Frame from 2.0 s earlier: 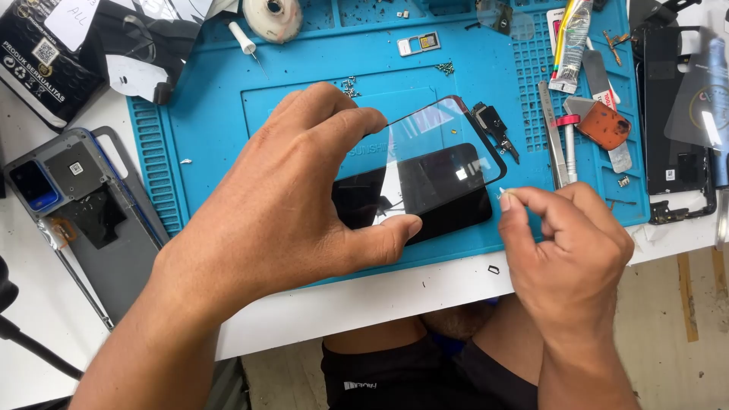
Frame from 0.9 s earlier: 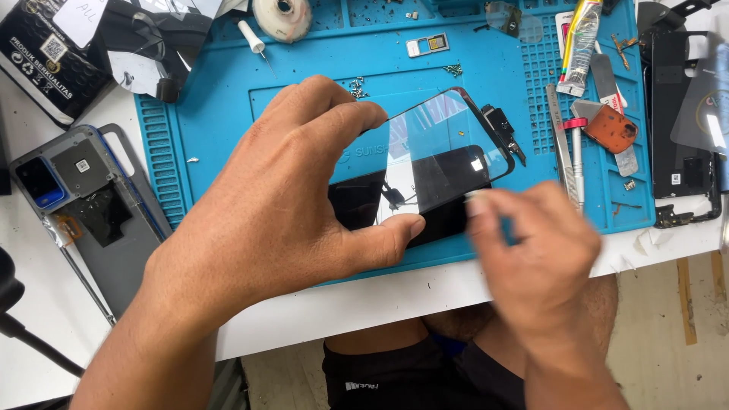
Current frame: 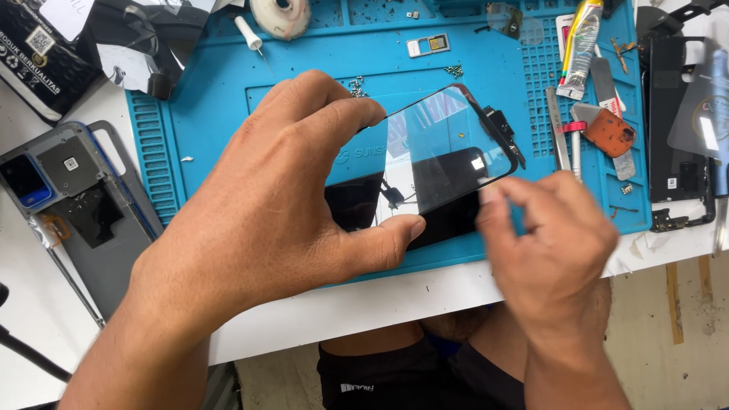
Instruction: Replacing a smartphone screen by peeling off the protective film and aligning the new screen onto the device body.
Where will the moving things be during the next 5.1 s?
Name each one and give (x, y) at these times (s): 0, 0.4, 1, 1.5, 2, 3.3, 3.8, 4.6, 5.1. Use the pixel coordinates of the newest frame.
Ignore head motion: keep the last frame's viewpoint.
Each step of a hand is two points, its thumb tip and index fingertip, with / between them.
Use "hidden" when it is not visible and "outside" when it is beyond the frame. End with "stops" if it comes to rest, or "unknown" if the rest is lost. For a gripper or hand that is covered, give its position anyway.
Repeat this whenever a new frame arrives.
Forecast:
clear phone glass panel with black border: (412, 155) (408, 155) (412, 159) (414, 163) (419, 173) (422, 179) (425, 181) (419, 176) (415, 173)
left hand: (410, 229)/(382, 116) (399, 229)/(375, 116) (418, 238)/(377, 120) (419, 242)/(377, 129) (417, 248)/(386, 136) (413, 252)/(386, 140) (427, 254)/(394, 138) (419, 248)/(387, 132) (414, 248)/(383, 132)
right hand: (492, 186)/(495, 189) (355, 238)/(366, 267) (398, 257)/(411, 269) (382, 258)/(399, 248) (357, 285)/(366, 295) (365, 277)/(375, 293) (418, 255)/(430, 264) (401, 257)/(410, 263) (382, 269)/(392, 280)

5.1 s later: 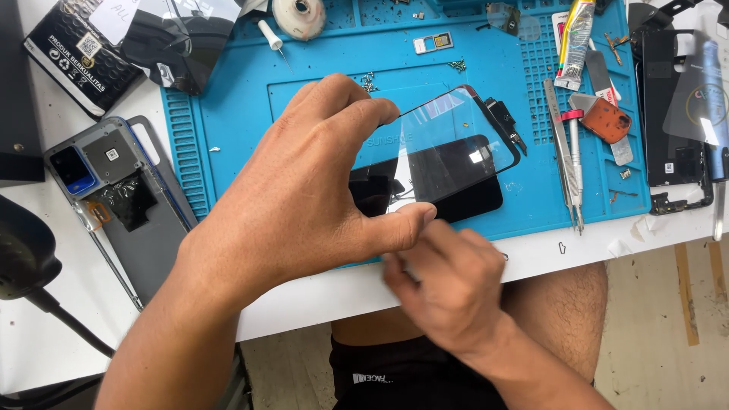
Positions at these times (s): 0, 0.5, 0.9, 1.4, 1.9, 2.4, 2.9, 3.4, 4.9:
small white wipe: hidden (500, 197) (495, 196) (489, 195) (482, 194) (496, 187) (508, 180) hidden hidden
right hand: (394, 247)/(403, 257) (505, 199)/(509, 192) (379, 237)/(397, 255) (424, 211)/(433, 240) (489, 202)/(492, 195) (350, 236)/(376, 247) (519, 176)/(520, 183) (392, 251)/(399, 271) (395, 251)/(405, 252)

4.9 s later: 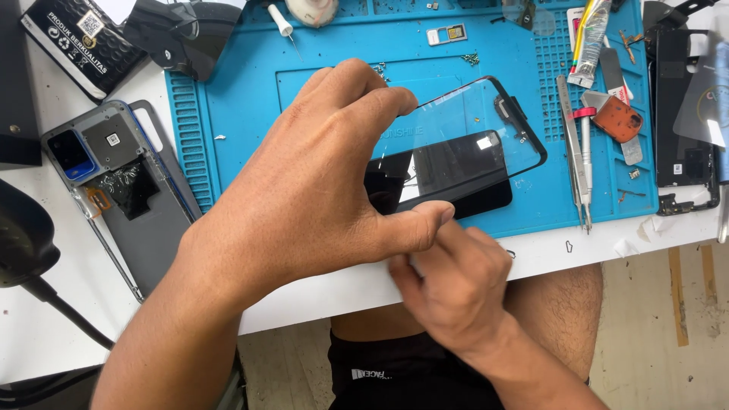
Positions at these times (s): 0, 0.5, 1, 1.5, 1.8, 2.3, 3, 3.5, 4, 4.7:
small white wipe: hidden (525, 195) hidden hidden hidden (485, 204) (513, 191) (532, 182) hidden hidden
left hand: (445, 219)/(412, 107) (447, 223)/(412, 114) (450, 221)/(413, 120) (439, 219)/(417, 112) (442, 215)/(419, 111) (442, 210)/(410, 109) (435, 203)/(410, 105) (435, 206)/(408, 104) (431, 204)/(408, 103) (438, 207)/(413, 105)
right hand: (402, 245)/(412, 246) (531, 195)/(536, 194) (401, 246)/(408, 249) (373, 241)/(381, 256) (433, 225)/(437, 227) (494, 208)/(495, 201) (396, 226)/(398, 229) (540, 183)/(540, 186) (414, 213)/(441, 244) (461, 184)/(457, 193)

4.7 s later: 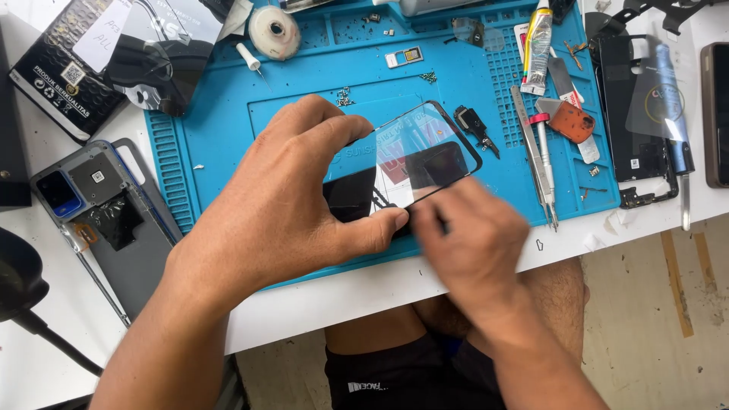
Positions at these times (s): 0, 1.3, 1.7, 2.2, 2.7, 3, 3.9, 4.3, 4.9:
clear phone glass panel with black border: (396, 162) (393, 161) (390, 160) (392, 156) (392, 157) (389, 155) (388, 154) (383, 146) (384, 146)
small white wipe: hidden (458, 176) (457, 175) (457, 173) (456, 171) hidden hidden hidden (455, 149)
left hand: (396, 218)/(369, 126) (394, 221)/(365, 126) (396, 216)/(362, 126) (386, 216)/(362, 123) (393, 219)/(363, 123) (388, 214)/(361, 120) (392, 208)/(361, 120) (388, 202)/(357, 117) (388, 204)/(356, 111)
right hand: (428, 194)/(425, 203) (463, 176)/(471, 182) (400, 210)/(407, 223) (381, 208)/(406, 246) (460, 173)/(465, 178) (338, 221)/(352, 225) (402, 203)/(422, 222) (332, 201)/(347, 211) (462, 151)/(465, 160)

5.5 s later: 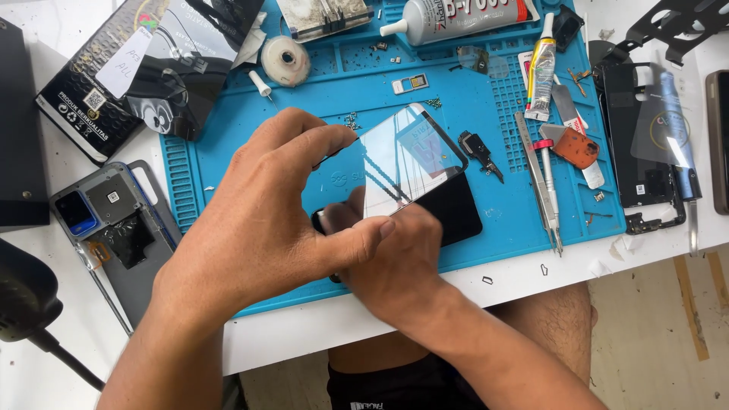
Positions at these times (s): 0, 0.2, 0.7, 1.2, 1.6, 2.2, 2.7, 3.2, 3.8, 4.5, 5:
left hand: (376, 228)/(356, 140) (382, 228)/(354, 138) (386, 232)/(354, 138) (382, 231)/(356, 138) (387, 233)/(356, 138) (387, 231)/(356, 138) (389, 233)/(361, 140) (392, 236)/(361, 138) (387, 229)/(358, 136) (384, 233)/(355, 140) (381, 234)/(351, 137)
right hand: (335, 207)/(356, 226) (410, 192)/(421, 215) (420, 192)/(431, 211) (326, 232)/(337, 242) (433, 176)/(438, 185) (341, 233)/(347, 245) (446, 186)/(448, 193) (459, 203)/(451, 206) (376, 231)/(382, 236) (397, 211)/(414, 248) (409, 222)/(413, 239)

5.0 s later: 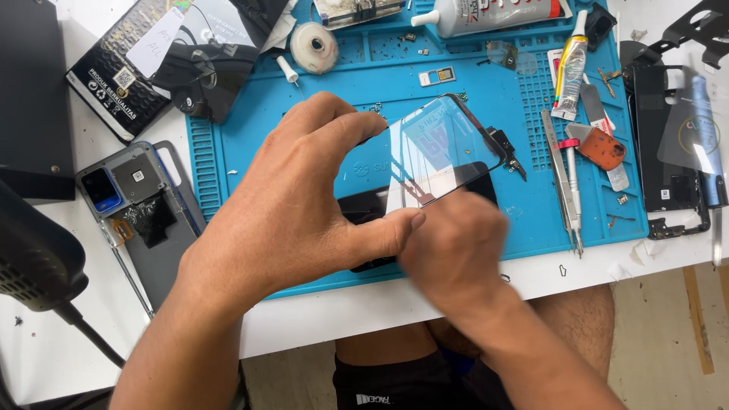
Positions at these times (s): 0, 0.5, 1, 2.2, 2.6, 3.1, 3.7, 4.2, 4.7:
small white wipe: hidden hidden hidden hidden hidden (499, 170) hidden hidden (433, 198)
left hand: (411, 223)/(382, 124) (411, 223)/(384, 127) (417, 223)/(387, 128) (416, 224)/(392, 133) (430, 221)/(389, 129) (420, 221)/(388, 138) stops
right hand: (430, 216)/(433, 233) (429, 218)/(441, 233) (442, 194)/(444, 199) (419, 206)/(431, 209) (354, 228)/(358, 233) (510, 170)/(509, 173) (359, 221)/(371, 240) (480, 168)/(489, 193) (438, 203)/(443, 205)

